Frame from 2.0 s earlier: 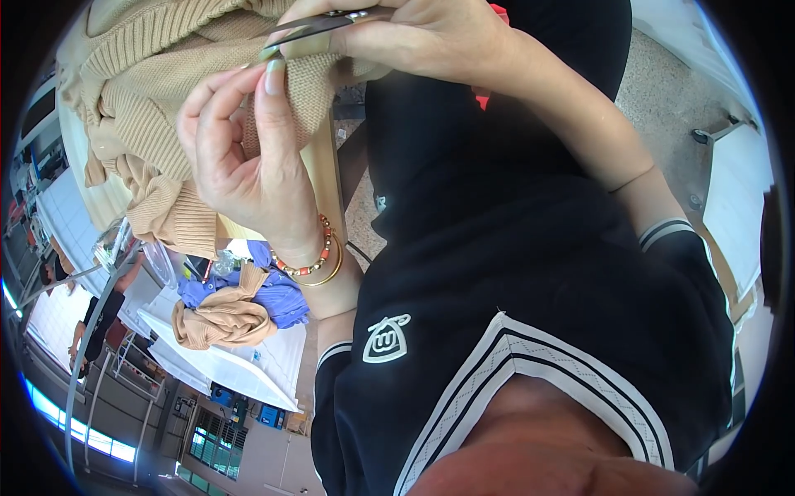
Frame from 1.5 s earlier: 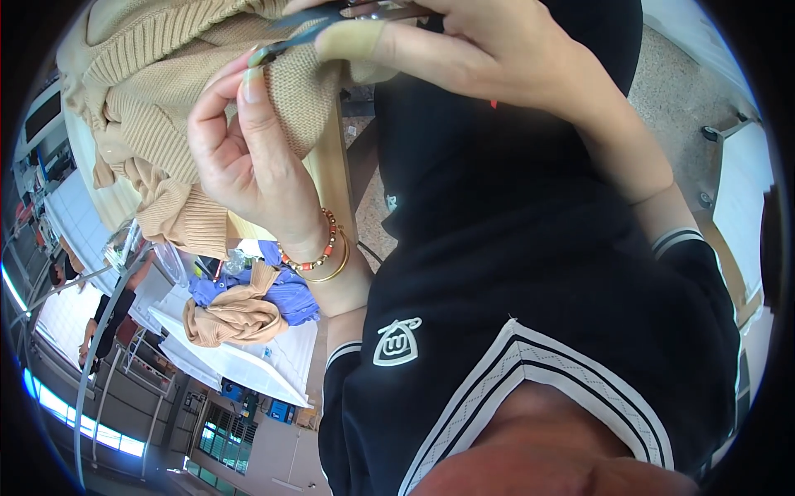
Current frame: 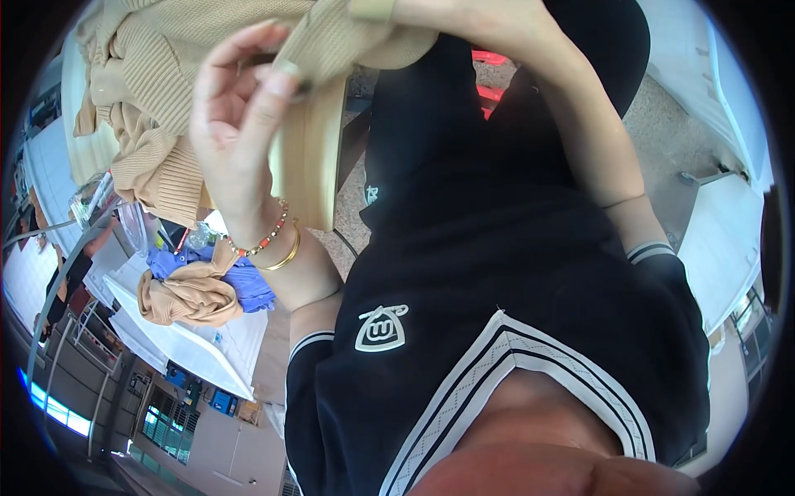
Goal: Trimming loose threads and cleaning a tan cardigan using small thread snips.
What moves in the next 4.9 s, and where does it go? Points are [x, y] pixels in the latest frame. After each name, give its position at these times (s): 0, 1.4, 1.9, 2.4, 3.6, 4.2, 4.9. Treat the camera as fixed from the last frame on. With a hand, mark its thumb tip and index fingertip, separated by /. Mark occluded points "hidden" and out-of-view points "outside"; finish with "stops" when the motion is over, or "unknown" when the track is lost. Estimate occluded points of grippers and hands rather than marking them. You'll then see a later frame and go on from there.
tan knit cardigan: [174, 74] [184, 59] [179, 53] [177, 64] [191, 35] [193, 31] [188, 43]
left hand: [279, 69]/[263, 27] [283, 68]/[265, 46] [308, 53]/[290, 43] [301, 54]/[295, 50] [284, 37]/[279, 35] [283, 40]/[274, 33] [274, 49]/[269, 37]
right hand: [358, 9]/outside [355, 32]/[319, 17] [359, 20]/[324, 12] [360, 26]/[334, 19] [374, 35]/[374, 13] [371, 31]/[374, 16] [363, 28]/[374, 12]

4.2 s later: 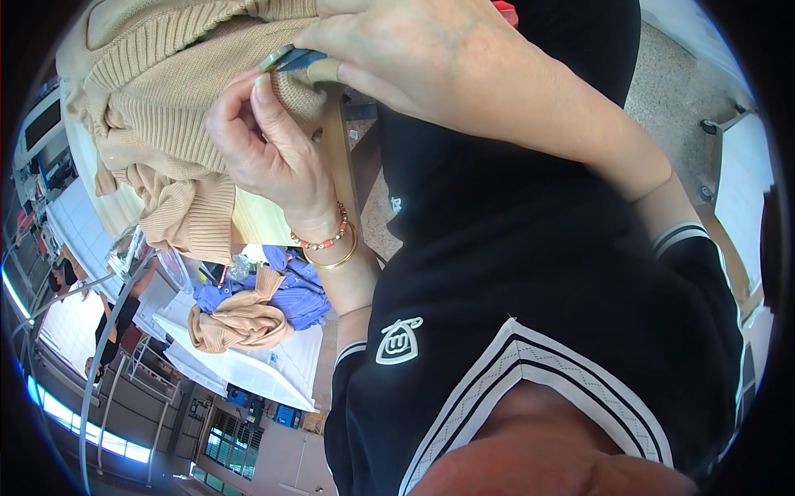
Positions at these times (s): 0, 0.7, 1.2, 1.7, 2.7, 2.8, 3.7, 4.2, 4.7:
tan knit cardigan: [174, 99] [174, 111] [191, 136] [158, 141] [162, 134] [160, 131] [187, 132] [190, 130] [164, 133]
small metal thread snips: [306, 57] [322, 47] [334, 43] [349, 38] [312, 40] [318, 32] [371, 44] [377, 36] [333, 30]
left hand: [262, 84]/[252, 80] [256, 95]/[249, 84] [308, 143]/[283, 137] [220, 139]/[203, 98] [254, 113]/[224, 84] [254, 115]/[221, 98] [288, 79]/[273, 82] [280, 82]/[270, 86] [264, 113]/[219, 82]
right hand: [338, 58]/[338, 40] [331, 56]/[338, 35] [320, 34]/[319, 12] [330, 59]/[265, 29] [284, 69]/[240, 61] [293, 58]/[250, 52] [344, 43]/[292, 39] [351, 39]/[298, 31] [311, 49]/[270, 43]

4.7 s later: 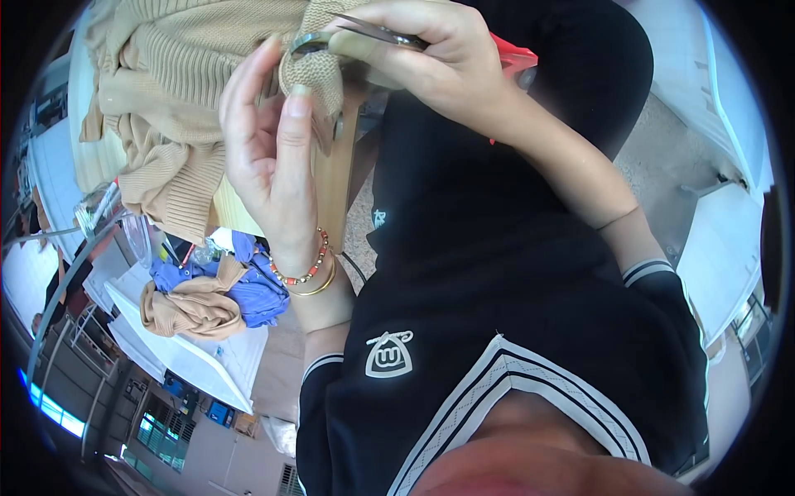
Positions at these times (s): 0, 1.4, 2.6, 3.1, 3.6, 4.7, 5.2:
tan knit cardigan: [186, 81] [189, 68] [191, 82] [191, 83] [175, 102] [180, 68] [180, 70]
small metal thread snips: [385, 33] [368, 33] [349, 36] [363, 20] [348, 25] [378, 49] [361, 51]
left hand: [293, 92]/[257, 48] [313, 65]/[294, 43] [317, 64]/[309, 45] [322, 67]/[311, 46] [271, 99]/[228, 70] [268, 82]/[247, 33] [286, 77]/[253, 32]
right hand: [357, 44]/[322, 25] [375, 44]/outside [374, 38]/[341, 5] [363, 41]/outside [303, 43]/[316, 45] [381, 45]/[346, 10] [374, 46]/[342, 17]

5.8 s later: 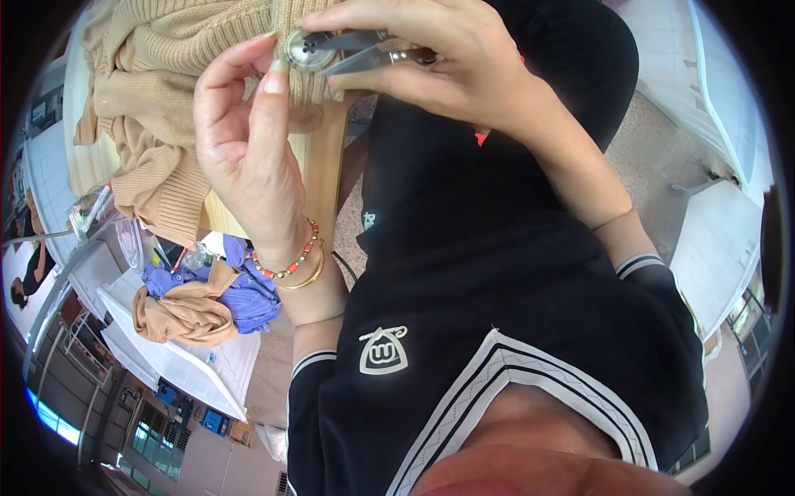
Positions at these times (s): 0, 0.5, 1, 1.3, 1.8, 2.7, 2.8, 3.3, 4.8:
tan knit cardigan: [176, 77] [182, 69] [173, 69] [174, 82] [176, 88] [183, 68] [182, 67] [182, 67] [227, 73]
small metal thread snips: [373, 51] [340, 35] [340, 32] [331, 43] [319, 60] [334, 42] [325, 44] [346, 48] outside
left hand: [276, 72]/[254, 35] [283, 79]/[254, 29] [285, 87]/[246, 62] [290, 85]/[273, 69] [264, 91]/[264, 88] [261, 68]/[263, 59] [261, 71]/[265, 63] [247, 72]/[255, 61] [213, 174]/[193, 137]
right hand: [360, 55]/[312, 15] [350, 33]/[300, 18] [334, 36]/[297, 24] [334, 40]/[301, 34] [328, 57]/[299, 52] [328, 60]/[313, 32] [322, 60]/[309, 37] [359, 58]/[330, 26] [357, 28]/outside

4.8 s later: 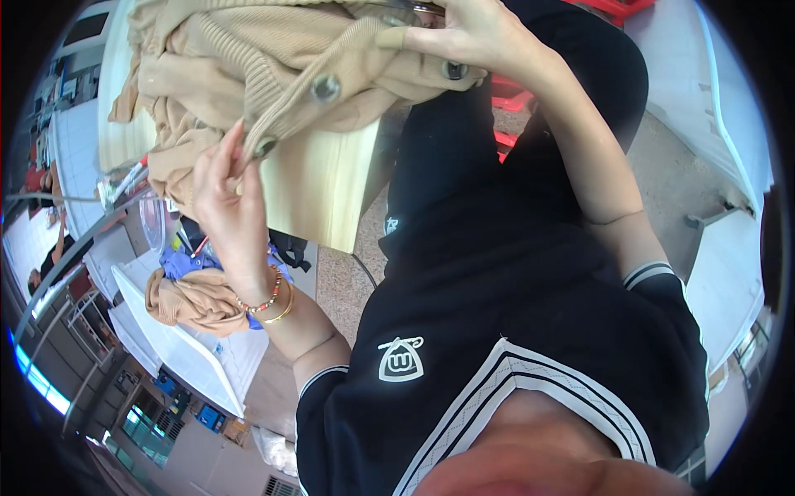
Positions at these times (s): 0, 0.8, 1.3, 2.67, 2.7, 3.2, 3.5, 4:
tan knit cardigan: [273, 72] [276, 139] [249, 147] [263, 142] [264, 141] [260, 148] stops
small metal thread snips: [422, 12] [399, 127] [283, 159] [345, 130] [346, 133] [333, 162] [318, 170] [313, 161]
left hand: [248, 164]/[234, 127] [211, 209]/[193, 180] [225, 196]/[195, 170] [271, 180]/[251, 168] [272, 178]/[254, 166] [260, 192]/[255, 168] [263, 197]/[259, 173] [257, 198]/[260, 167]
right hand: [390, 43]/outside [400, 142]/[370, 120] [290, 162]/[247, 148] [352, 139]/[322, 104] [353, 141]/[323, 108] [344, 162]/[310, 149] [341, 160]/[306, 148] [341, 154]/[309, 137]

